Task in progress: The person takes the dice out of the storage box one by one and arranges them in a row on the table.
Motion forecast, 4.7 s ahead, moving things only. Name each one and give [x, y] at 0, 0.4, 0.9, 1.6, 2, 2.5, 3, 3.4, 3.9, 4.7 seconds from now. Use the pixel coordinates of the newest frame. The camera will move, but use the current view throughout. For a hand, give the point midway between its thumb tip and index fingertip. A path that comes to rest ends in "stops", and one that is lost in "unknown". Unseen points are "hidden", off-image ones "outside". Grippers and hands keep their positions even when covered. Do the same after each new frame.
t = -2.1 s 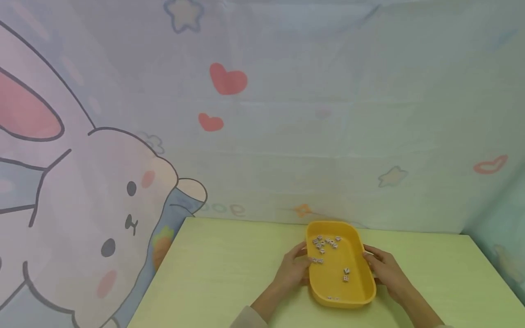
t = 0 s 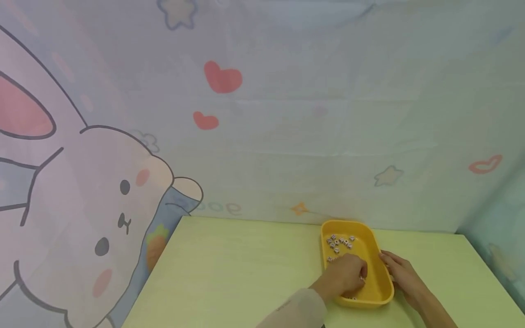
small white die: [363, 279] [348, 260] [310, 264] [308, 269] stops
small white die: [359, 271] [359, 271] [359, 271] [359, 271] [359, 271] [359, 271] [364, 269] [366, 275] [334, 256] [303, 268]
left hand: [355, 273] [340, 256] [306, 258] [318, 247] [350, 255] [361, 265] [358, 269] [360, 271] [329, 249] [299, 260]

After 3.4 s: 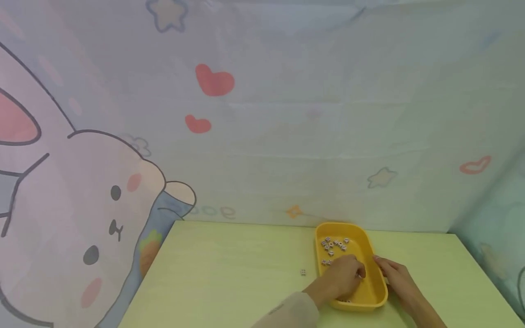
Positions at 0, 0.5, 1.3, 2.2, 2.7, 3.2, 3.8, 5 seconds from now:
small white die: [359, 276] [326, 257] [297, 270] stops
small white die: [325, 262] [325, 262] [325, 262] [325, 262] [325, 262] [325, 262] hidden [314, 247]
left hand: [355, 272] [323, 251] [294, 262] [301, 262] [315, 244] [326, 246] [322, 254] [310, 242]

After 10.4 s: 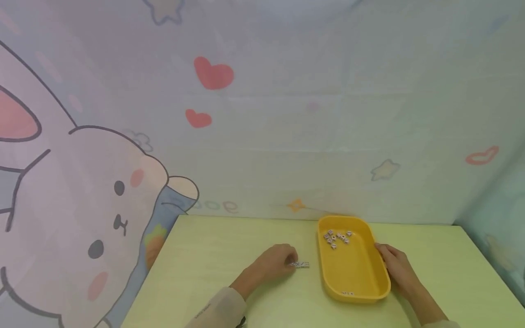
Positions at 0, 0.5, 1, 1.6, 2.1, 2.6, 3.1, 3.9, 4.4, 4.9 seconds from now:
small white die: [333, 246] [333, 246] [333, 246] [333, 246] hidden hidden hidden [328, 242] [292, 255] [289, 264]
left hand: [292, 259] [294, 259] [302, 248] [327, 233] [329, 238] [331, 239] [329, 242] [328, 239] [290, 250] [287, 259]

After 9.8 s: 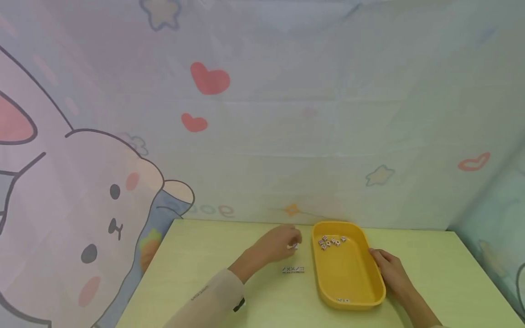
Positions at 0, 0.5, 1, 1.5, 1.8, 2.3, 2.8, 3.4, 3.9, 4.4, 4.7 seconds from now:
small white die: [294, 246] [279, 268] stops
small white die: [324, 247] [324, 247] [324, 247] [324, 247] [324, 247] [324, 247] hidden hidden hidden [325, 238] [293, 241]
left hand: [294, 242] [277, 262] [280, 263] [283, 263] [293, 249] [315, 234] [321, 240] [320, 240] [321, 239] [320, 232] [296, 237]

